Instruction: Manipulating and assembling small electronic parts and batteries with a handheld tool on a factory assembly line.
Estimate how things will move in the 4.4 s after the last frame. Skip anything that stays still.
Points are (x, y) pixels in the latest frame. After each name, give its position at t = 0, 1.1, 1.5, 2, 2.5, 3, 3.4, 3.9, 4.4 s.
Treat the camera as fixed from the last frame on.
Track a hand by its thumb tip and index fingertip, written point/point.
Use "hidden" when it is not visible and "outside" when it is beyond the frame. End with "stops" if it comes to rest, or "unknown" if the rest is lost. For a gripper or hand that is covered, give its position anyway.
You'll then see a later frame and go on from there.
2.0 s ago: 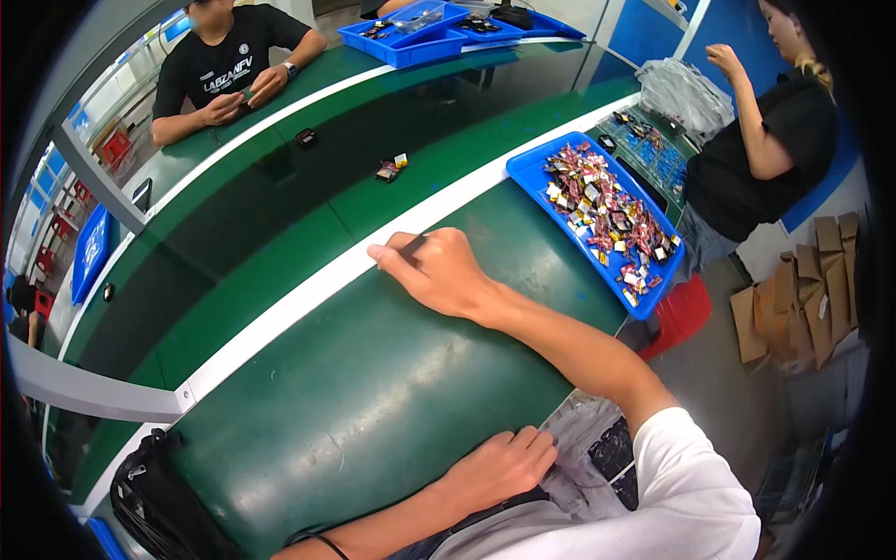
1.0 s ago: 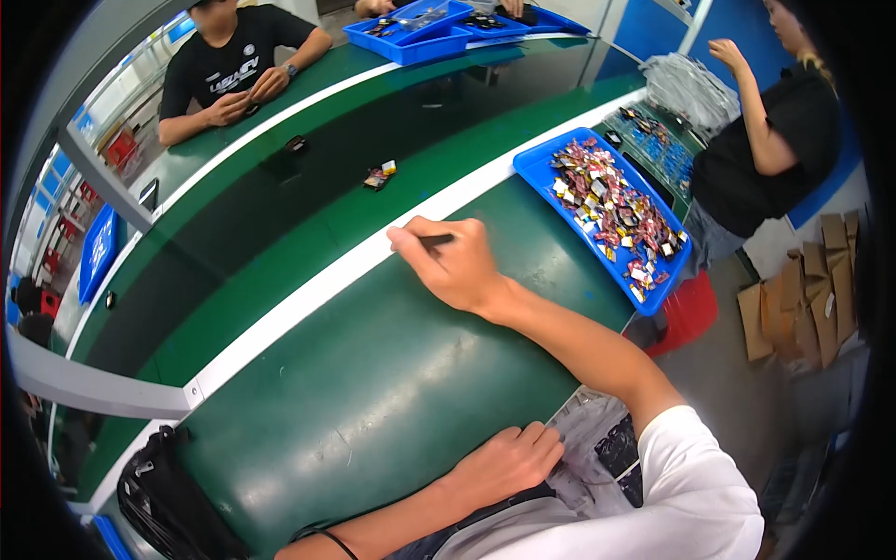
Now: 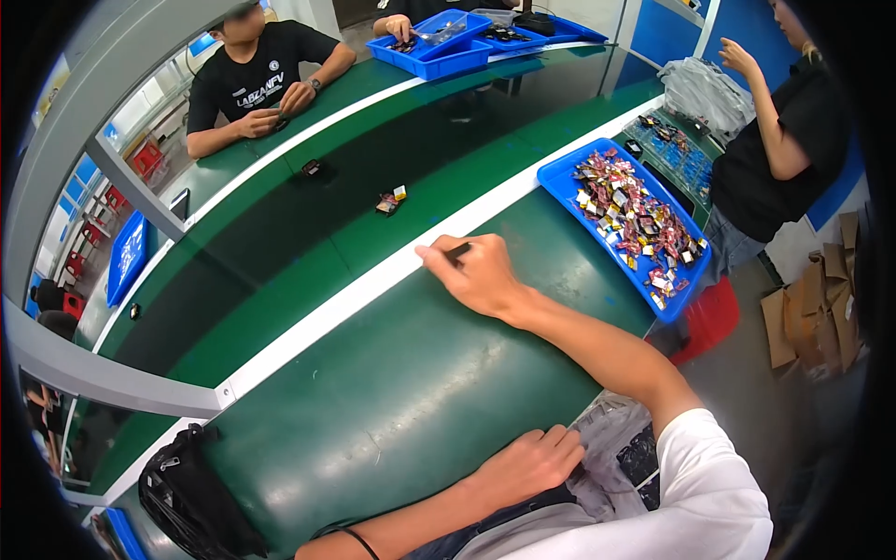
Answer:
black tweezers: (455, 253) (463, 239) (490, 229) (484, 235) (483, 237) (461, 261) stops
left hand: (557, 460)/(556, 458) (560, 461)/(558, 458) (573, 454)/(571, 445) (582, 443)/(585, 431) (586, 442)/(588, 429) (571, 457)/(569, 449) stops
right hand: (425, 249)/(441, 265) (435, 231)/(452, 263) (452, 230)/(457, 255) (453, 234)/(464, 256) (453, 236)/(461, 259) (437, 240)/(441, 261) (448, 234)/(444, 257) (427, 258)/(447, 273) (427, 256)/(450, 275)

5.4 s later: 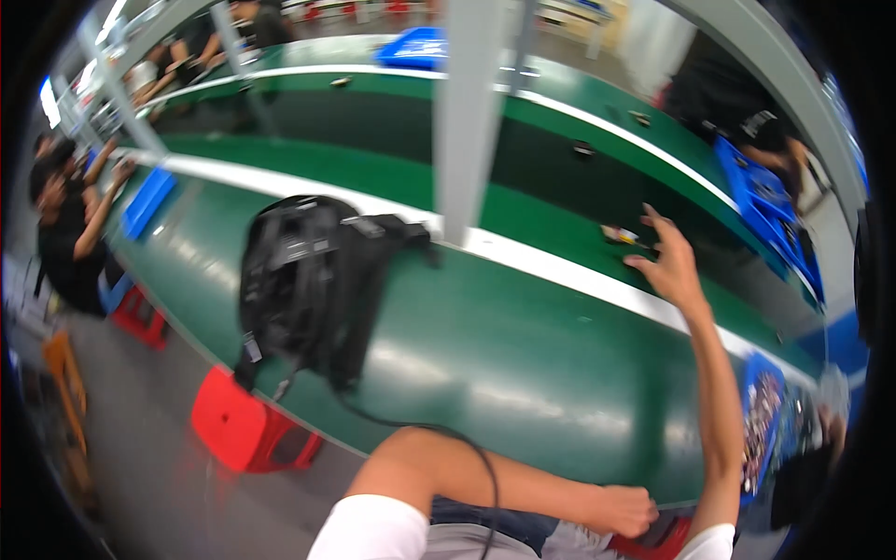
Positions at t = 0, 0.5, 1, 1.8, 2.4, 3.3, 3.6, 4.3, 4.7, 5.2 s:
black tweezers: (657, 267) (635, 227) (681, 302) (644, 415) (706, 364) (664, 412) (652, 420) (661, 414) (661, 411) (656, 408)
black watch case with battery: (619, 235) (616, 227) (658, 289) (623, 386) (603, 375) (606, 376) (606, 378) (607, 399) (605, 406) (605, 411)
left hand: (613, 524)/(626, 519) (631, 535)/(636, 520) (627, 515)/(640, 507) (613, 380)/(614, 379) (598, 370)/(601, 365) (597, 388)/(611, 355) (594, 391)/(612, 355) (586, 412)/(615, 380) (585, 410)/(610, 384) (588, 411)/(608, 392)
right hand: (630, 261)/(642, 210) (612, 244)/(616, 220) (653, 303)/(659, 281) (619, 398)/(635, 367) (730, 326)/(684, 329) (633, 389)/(641, 372) (618, 400)/(623, 381) stops

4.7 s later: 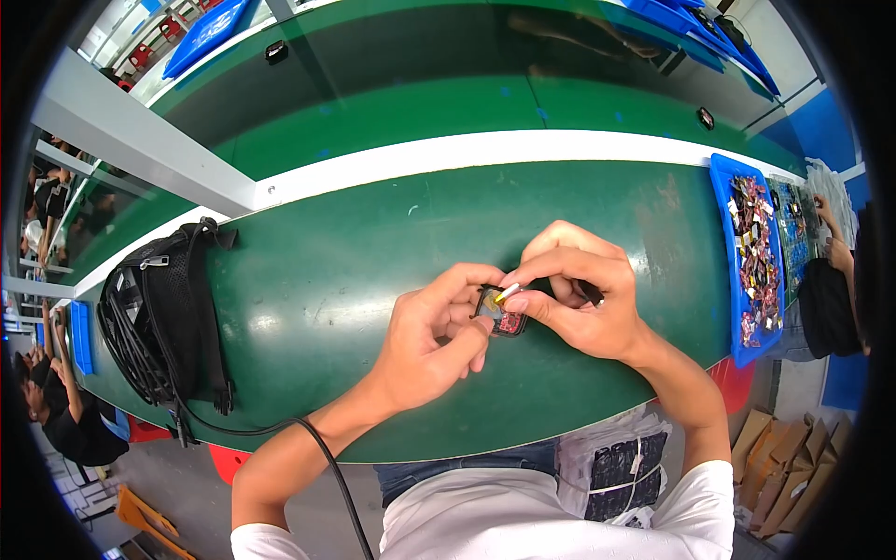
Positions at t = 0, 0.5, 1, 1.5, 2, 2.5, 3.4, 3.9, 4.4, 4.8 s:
left hand: (477, 322)/(501, 275) (481, 323)/(504, 287) (475, 314)/(485, 277) (477, 304)/(505, 278) (479, 305)/(503, 276) (485, 300)/(503, 269) (478, 297)/(494, 260) (485, 301)/(511, 282) (500, 331)/(510, 276) (494, 323)/(507, 281)
right hand: (512, 302)/(513, 279) (510, 294)/(507, 270) (519, 277)/(511, 266) (521, 277)/(513, 264) (524, 283)/(511, 262) (524, 280)/(513, 261) (525, 278)/(516, 256) (522, 288)/(521, 278) stops

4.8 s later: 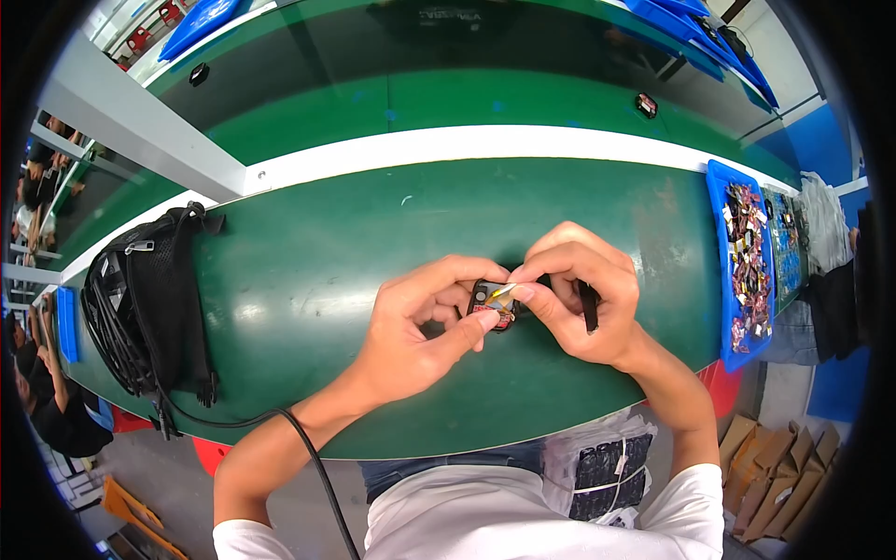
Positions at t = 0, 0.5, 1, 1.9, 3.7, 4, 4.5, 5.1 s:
black tweezers: (589, 304) (581, 305) (599, 254) (565, 247) (555, 259) (551, 263) (549, 263) (565, 277)
black watch case with battery: (493, 304) (493, 303) (480, 276) (477, 274) (489, 297) stops
left hand: (488, 319)/(502, 276) (491, 310)/(495, 269) (469, 281)/(482, 240) (464, 270)/(483, 239) (487, 289)/(491, 271) (488, 291)/(493, 273) (490, 293)/(493, 273) (479, 286)/(491, 274)
right hand: (515, 284)/(521, 273) (514, 285)/(518, 270) (629, 188)/(561, 250) (548, 260)/(532, 237) (521, 279)/(540, 265) (517, 282)/(537, 269) (516, 284)/(535, 272) (526, 293)/(543, 277)

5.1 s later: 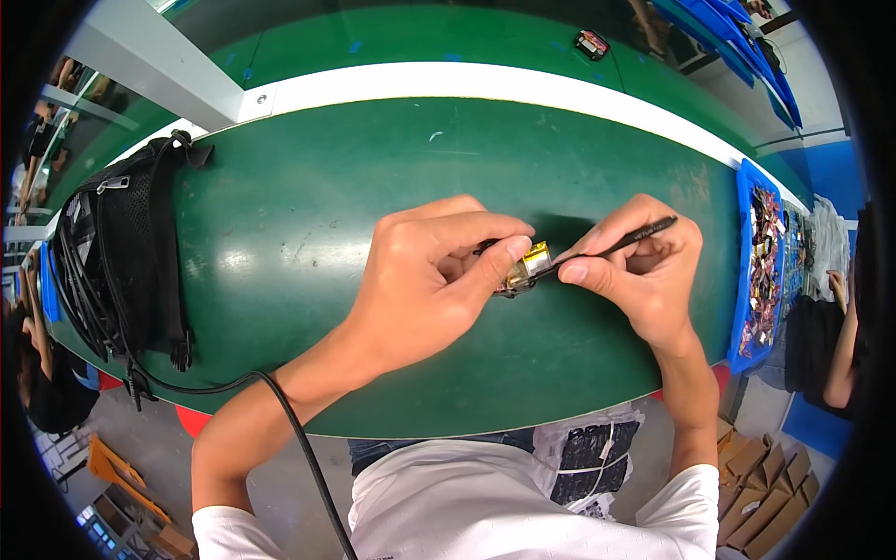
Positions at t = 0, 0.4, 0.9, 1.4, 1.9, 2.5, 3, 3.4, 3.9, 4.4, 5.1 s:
black tweezers: (608, 249) (607, 265) (611, 234) (612, 240) (605, 242) (598, 241) (604, 244) (614, 258) (618, 271) (614, 289) (600, 314)
black watch case with battery: (518, 267) (519, 266) (518, 249) (524, 244) (537, 259) (537, 260) (539, 265) (526, 263) (529, 256) stops
left hand: (509, 247)/(522, 235) (508, 242)/(524, 231) (509, 238)/(504, 199) (501, 242)/(524, 209) (510, 253)/(534, 223) (510, 261)/(539, 231) (512, 260)/(539, 231) (511, 251)/(528, 227) (508, 245)/(529, 216) (507, 245)/(527, 218) (499, 245)/(514, 232)
right hand: (562, 262)/(582, 246) (569, 275)/(594, 263) (577, 244)/(600, 231) (577, 250)/(601, 230) (569, 255)/(590, 232) (564, 254)/(586, 238) (567, 257)/(590, 241) (575, 265)/(599, 250) (580, 276)/(611, 269) (570, 299)/(616, 289) (571, 319)/(599, 318)

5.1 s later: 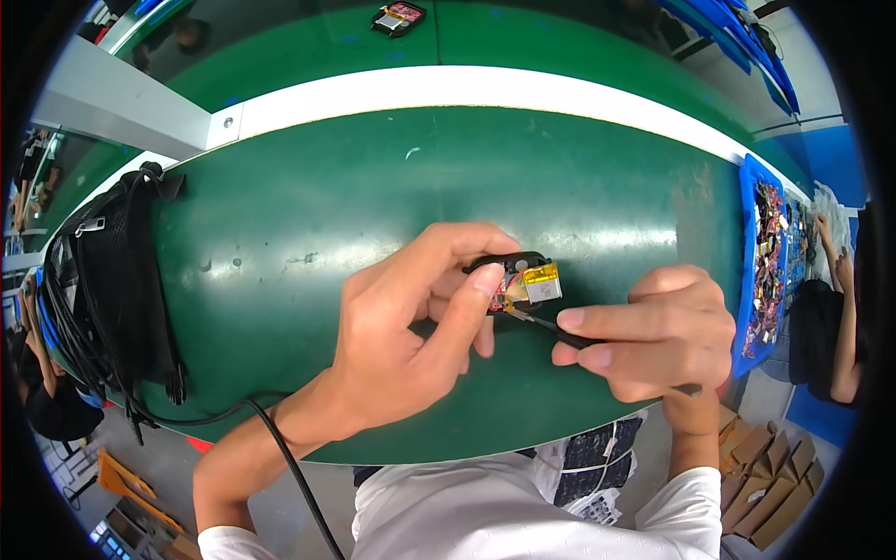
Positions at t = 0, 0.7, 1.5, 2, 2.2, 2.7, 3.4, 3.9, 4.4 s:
black tweezers: (595, 346) (584, 370) (579, 381) (578, 380) (579, 381) (576, 369) (600, 325) (596, 304) (596, 301)
black watch case with battery: (515, 283) (528, 294) (525, 301) (527, 306) (527, 310) (522, 302) (518, 289) (518, 291) (519, 296)
left hand: (485, 274)/(503, 255) (496, 293)/(526, 259) (479, 304)/(516, 267) (478, 310)/(513, 278) (483, 317)/(514, 280) (477, 297)/(521, 270) (477, 287)/(521, 253) (482, 286)/(521, 252) (484, 291)/(521, 258)
right hand: (565, 348)/(594, 352) (555, 372)/(595, 380) (545, 382)/(584, 391) (543, 389)/(587, 385) (548, 388)/(590, 386) (545, 374)/(586, 374) (550, 348)/(601, 327) (554, 323)/(602, 301) (554, 321)/(597, 300)

